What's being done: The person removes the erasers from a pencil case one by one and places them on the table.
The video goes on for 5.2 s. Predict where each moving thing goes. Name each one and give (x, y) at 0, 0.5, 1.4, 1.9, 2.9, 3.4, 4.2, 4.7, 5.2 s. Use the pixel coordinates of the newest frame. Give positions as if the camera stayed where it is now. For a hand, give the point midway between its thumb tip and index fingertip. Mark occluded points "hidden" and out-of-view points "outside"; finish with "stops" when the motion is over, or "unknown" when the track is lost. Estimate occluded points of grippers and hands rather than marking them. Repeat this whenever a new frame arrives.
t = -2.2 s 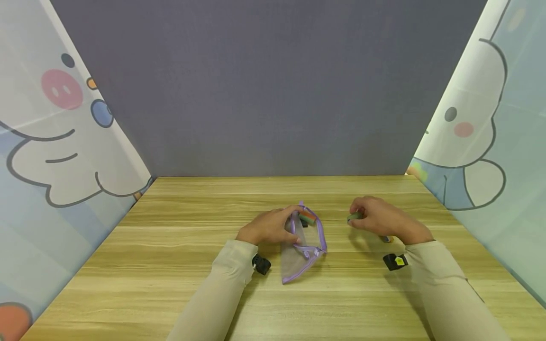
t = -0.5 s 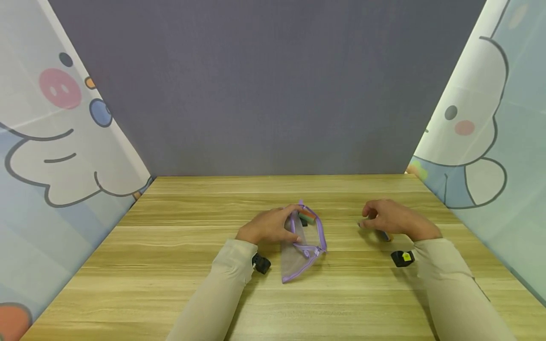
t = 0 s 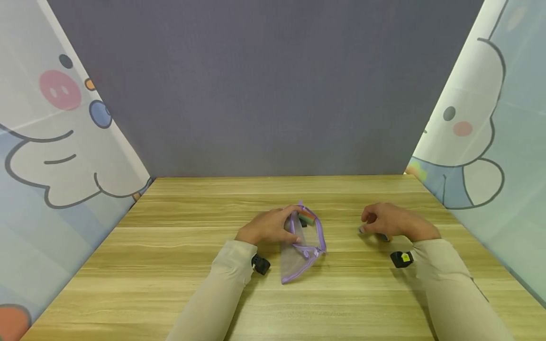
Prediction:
right hand: (365, 231) (368, 236) (369, 231) (362, 224) (336, 228) (325, 228) (314, 231) stops

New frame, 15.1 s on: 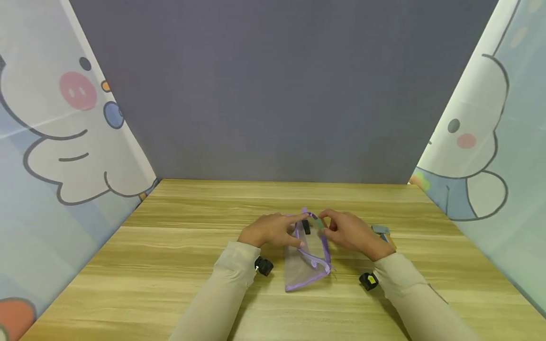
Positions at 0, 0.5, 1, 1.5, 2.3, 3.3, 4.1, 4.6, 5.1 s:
green and red eraser: (321, 224) (330, 223) (336, 223) (343, 225) (350, 228) (364, 249) (373, 255) (383, 261) (382, 259)
right hand: (321, 228) (331, 228) (339, 227) (346, 230) (352, 232) (369, 256) (378, 260) (384, 260) (384, 253)

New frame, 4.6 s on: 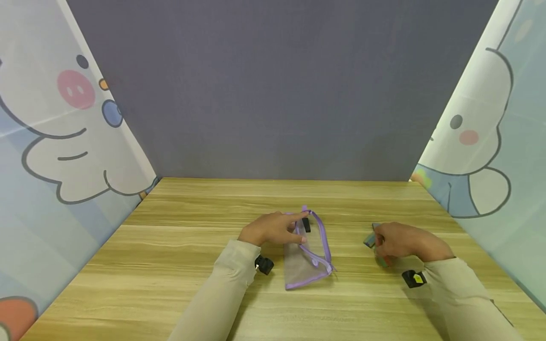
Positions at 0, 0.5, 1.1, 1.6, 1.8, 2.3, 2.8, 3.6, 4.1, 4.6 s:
right hand: (385, 259) (385, 251) (376, 237) (367, 236) (361, 234) (336, 232) (318, 228) (310, 232) stops

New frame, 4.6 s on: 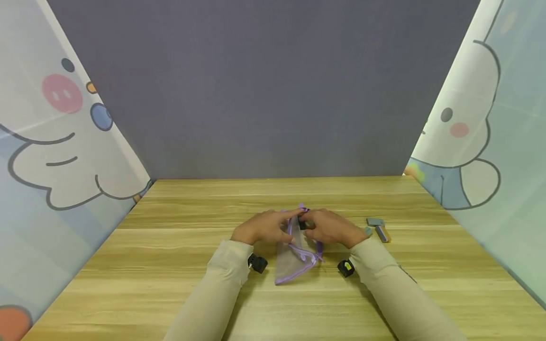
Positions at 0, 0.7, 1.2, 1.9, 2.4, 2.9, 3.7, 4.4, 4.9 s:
black eraser: (304, 225) (306, 228) (306, 230) (308, 233) (308, 232) (308, 232) (310, 234) stops
right hand: (302, 229) (301, 233) (301, 236) (306, 241) (304, 242) (305, 240) (306, 244) (307, 241) (309, 240)

